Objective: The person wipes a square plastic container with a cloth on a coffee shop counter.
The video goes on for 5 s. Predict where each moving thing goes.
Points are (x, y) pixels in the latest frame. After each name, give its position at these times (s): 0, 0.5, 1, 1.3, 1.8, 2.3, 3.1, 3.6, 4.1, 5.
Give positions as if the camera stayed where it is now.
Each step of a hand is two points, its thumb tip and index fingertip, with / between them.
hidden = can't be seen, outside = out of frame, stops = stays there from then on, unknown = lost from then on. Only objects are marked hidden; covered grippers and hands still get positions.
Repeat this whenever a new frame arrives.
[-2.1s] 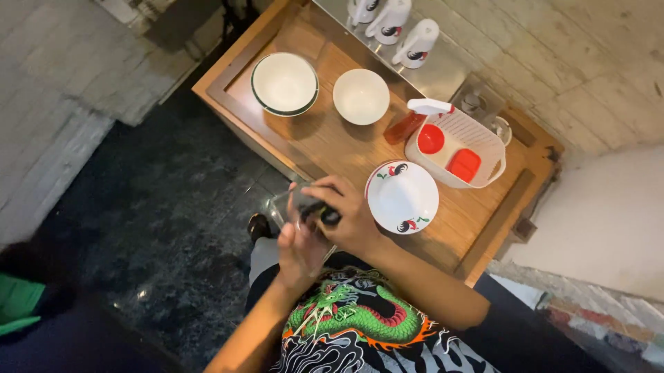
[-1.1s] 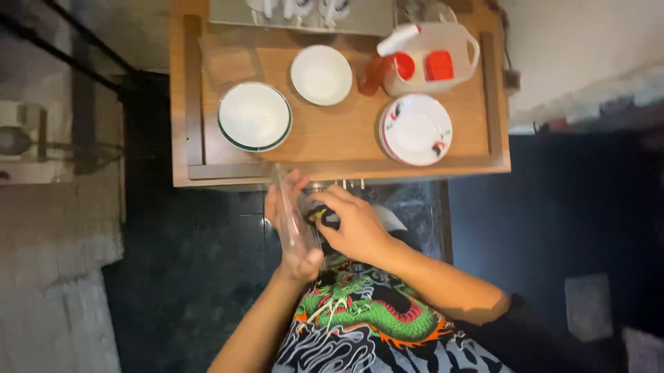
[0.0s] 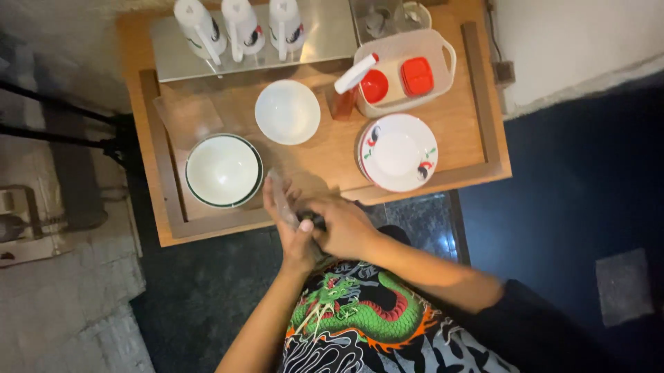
clear square plastic container: (290, 214) (240, 186) (205, 182) (133, 188) (71, 205) (84, 212) (110, 208) (110, 208) (120, 208) (102, 207)
gray, black and yellow cloth: (313, 222) (310, 152) (301, 159) stops
red spray bottle with white trigger: (348, 91) (348, 91) (349, 83) (341, 79) (209, 194) (203, 196) (174, 219) (169, 215) (164, 202) (183, 210)
left hand: (311, 222)/(267, 176) (210, 189)/(216, 163) (147, 188)/(186, 141) (60, 203)/(118, 135) outside/(64, 146) (7, 238)/(73, 153) (53, 233)/(105, 153) (57, 231)/(108, 152) (64, 229)/(117, 152) (37, 227)/(97, 149)
right hand: (308, 223)/(302, 200) (304, 166)/(313, 141) (330, 81)/(368, 64) (331, 71)/(346, 49) (192, 211)/(168, 193) (192, 212)/(168, 190) (175, 235)/(151, 218) (171, 229)/(147, 213) (172, 215)/(148, 194) (203, 225)/(180, 206)

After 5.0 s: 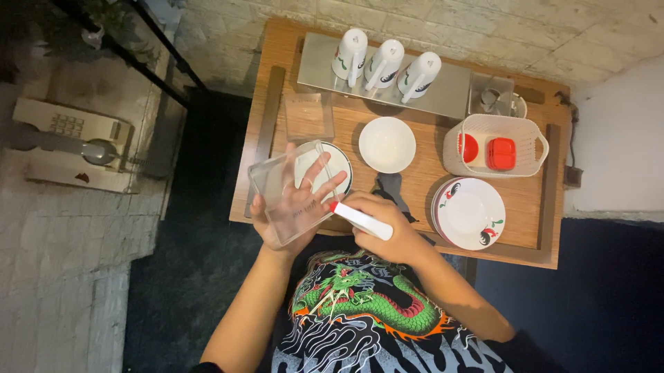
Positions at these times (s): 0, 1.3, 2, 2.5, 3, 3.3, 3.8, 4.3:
clear square plastic container: (294, 195) (392, 206) (360, 218) (320, 213) (302, 208) (288, 215) (290, 208) (279, 197)
gray, black and yellow cloth: (391, 191) (391, 191) (391, 191) (386, 193) (373, 200) (317, 204) (316, 187) (317, 226)
red spray bottle with white trigger: (361, 221) (473, 179) (458, 160) (447, 165) stops
left hand: (257, 198)/(295, 144) (358, 201)/(390, 168) (324, 215)/(358, 180) (272, 201)/(319, 170) (253, 200)/(299, 165) (263, 207)/(295, 159) (265, 203)/(296, 156) (250, 200)/(276, 155)
right hand: (357, 236)/(340, 213) (461, 180)/(492, 160) (447, 169)/(497, 145) (378, 203)/(396, 176) (371, 210)/(379, 172) (321, 225)/(316, 181) (321, 208)/(317, 166) (323, 258)/(304, 222)

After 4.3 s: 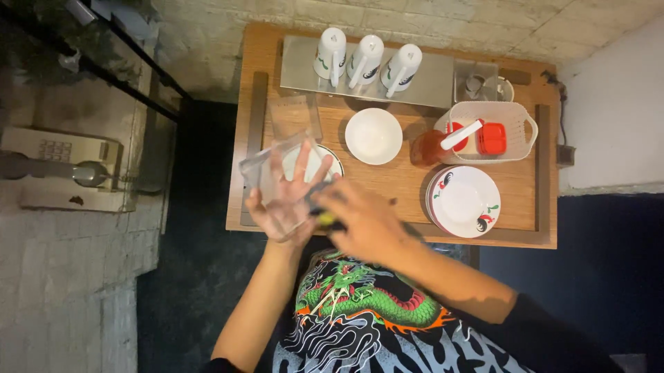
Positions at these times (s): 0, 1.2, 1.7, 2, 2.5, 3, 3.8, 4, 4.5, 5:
clear square plastic container: (285, 186) (309, 217) (392, 204) (405, 194) (423, 202) (403, 208) (298, 165) (283, 171) (285, 165) (284, 175)
gray, black and yellow cloth: (326, 211) (338, 199) (410, 193) (427, 203) (438, 245) (405, 249) (322, 206) (309, 196) (317, 195) (316, 203)
left hand: (257, 191)/(278, 145) (272, 209)/(306, 168) (381, 203)/(392, 160) (399, 191)/(394, 156) (406, 190)/(404, 156) (366, 188)/(394, 156) (280, 161)/(289, 121) (258, 162)/(279, 125) (282, 164)/(291, 118) (276, 171)/(288, 126)
right hand: (334, 243)/(312, 209) (352, 221)/(327, 182) (413, 210)/(417, 175) (425, 221)/(428, 194) (449, 264)/(438, 234) (438, 267)/(406, 251) (328, 218)/(318, 179) (306, 217)/(295, 183) (316, 198)/(317, 167) (312, 204)/(313, 176)

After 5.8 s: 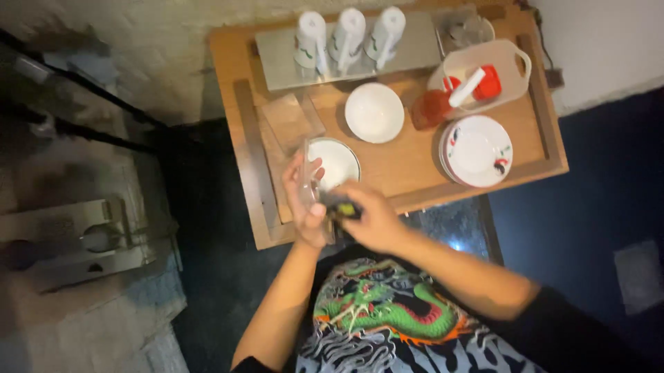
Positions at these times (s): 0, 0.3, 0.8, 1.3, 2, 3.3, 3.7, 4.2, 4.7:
clear square plastic container: (313, 192) (314, 191) (314, 208) (319, 208) (326, 209) (289, 198) (307, 204) (315, 205) (334, 195)
gray, black and yellow cloth: (340, 208) (339, 198) (331, 178) (334, 180) (341, 189) (316, 237) (314, 204) (323, 191) (343, 172)
left hand: (321, 199)/(297, 154) (316, 201)/(297, 153) (313, 212)/(303, 163) (310, 209)/(309, 163) (319, 195)/(323, 157) (254, 202)/(274, 156) (293, 201)/(304, 161) (293, 199)/(304, 155) (327, 197)/(317, 149)
right hand: (335, 211)/(332, 189) (332, 205)/(326, 185) (317, 180)/(319, 163) (323, 181)/(324, 160) (332, 184)/(330, 166) (313, 253)/(299, 228) (309, 204)/(307, 177) (313, 202)/(308, 175) (338, 177)/(332, 152)

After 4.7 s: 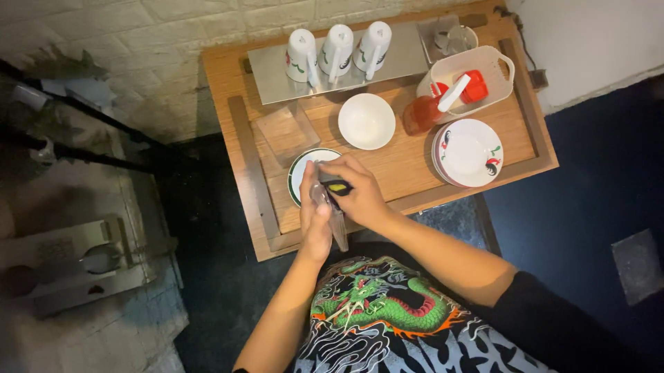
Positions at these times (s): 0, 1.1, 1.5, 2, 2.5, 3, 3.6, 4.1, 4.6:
clear square plastic container: (328, 208) (313, 201) (366, 208) (409, 192) (428, 177) (423, 170) (469, 165) (477, 160) (454, 156)
gray, black and yellow cloth: (334, 185) (334, 211) (387, 190) (426, 189) (451, 182) (459, 163) (490, 176) (476, 166) (472, 195)
left hand: (320, 210)/(308, 165) (300, 196)/(306, 157) (351, 199)/(369, 160) (402, 193)/(396, 150) (435, 179)/(412, 136) (418, 170)/(392, 136) (506, 181)/(423, 137) (508, 180)/(437, 135) (480, 169)/(419, 134)
right hand: (330, 191)/(322, 167) (332, 218)/(323, 195) (376, 201)/(380, 181) (416, 199)/(421, 177) (443, 177)/(449, 159) (453, 156)/(448, 141) (481, 186)/(470, 162) (471, 164)/(465, 150) (471, 194)/(460, 173)

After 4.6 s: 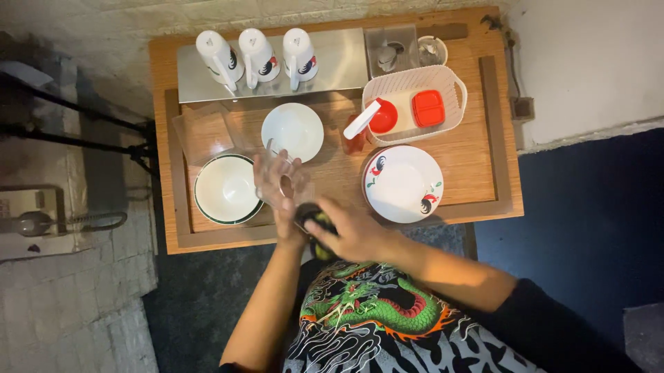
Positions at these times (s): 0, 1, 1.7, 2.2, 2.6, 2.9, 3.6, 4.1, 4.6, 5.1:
clear square plastic container: (284, 184) (307, 187) (318, 210) (305, 187) (298, 182) (305, 191) (309, 223) (260, 236) (209, 253) (177, 254)
gray, black and yellow cloth: (316, 227) (324, 225) (322, 180) (326, 193) (320, 194) (323, 178) (348, 202) (296, 221) (201, 233) (149, 317)
left hand: (295, 204)/(261, 156) (291, 191)/(297, 150) (311, 195)/(309, 155) (319, 206)/(290, 156) (312, 200)/(283, 153) (325, 207)/(303, 160) (289, 218)/(293, 211) (211, 232)/(246, 232) (194, 254)/(205, 200) (127, 244)/(183, 205)
right hand: (312, 225)/(311, 201) (316, 227)/(311, 216) (316, 187)/(316, 160) (317, 197)/(320, 180) (311, 200)/(315, 183) (317, 179)/(322, 161) (341, 197)/(337, 186) (286, 214)/(289, 196) (199, 239)/(190, 217) (157, 330)/(131, 309)

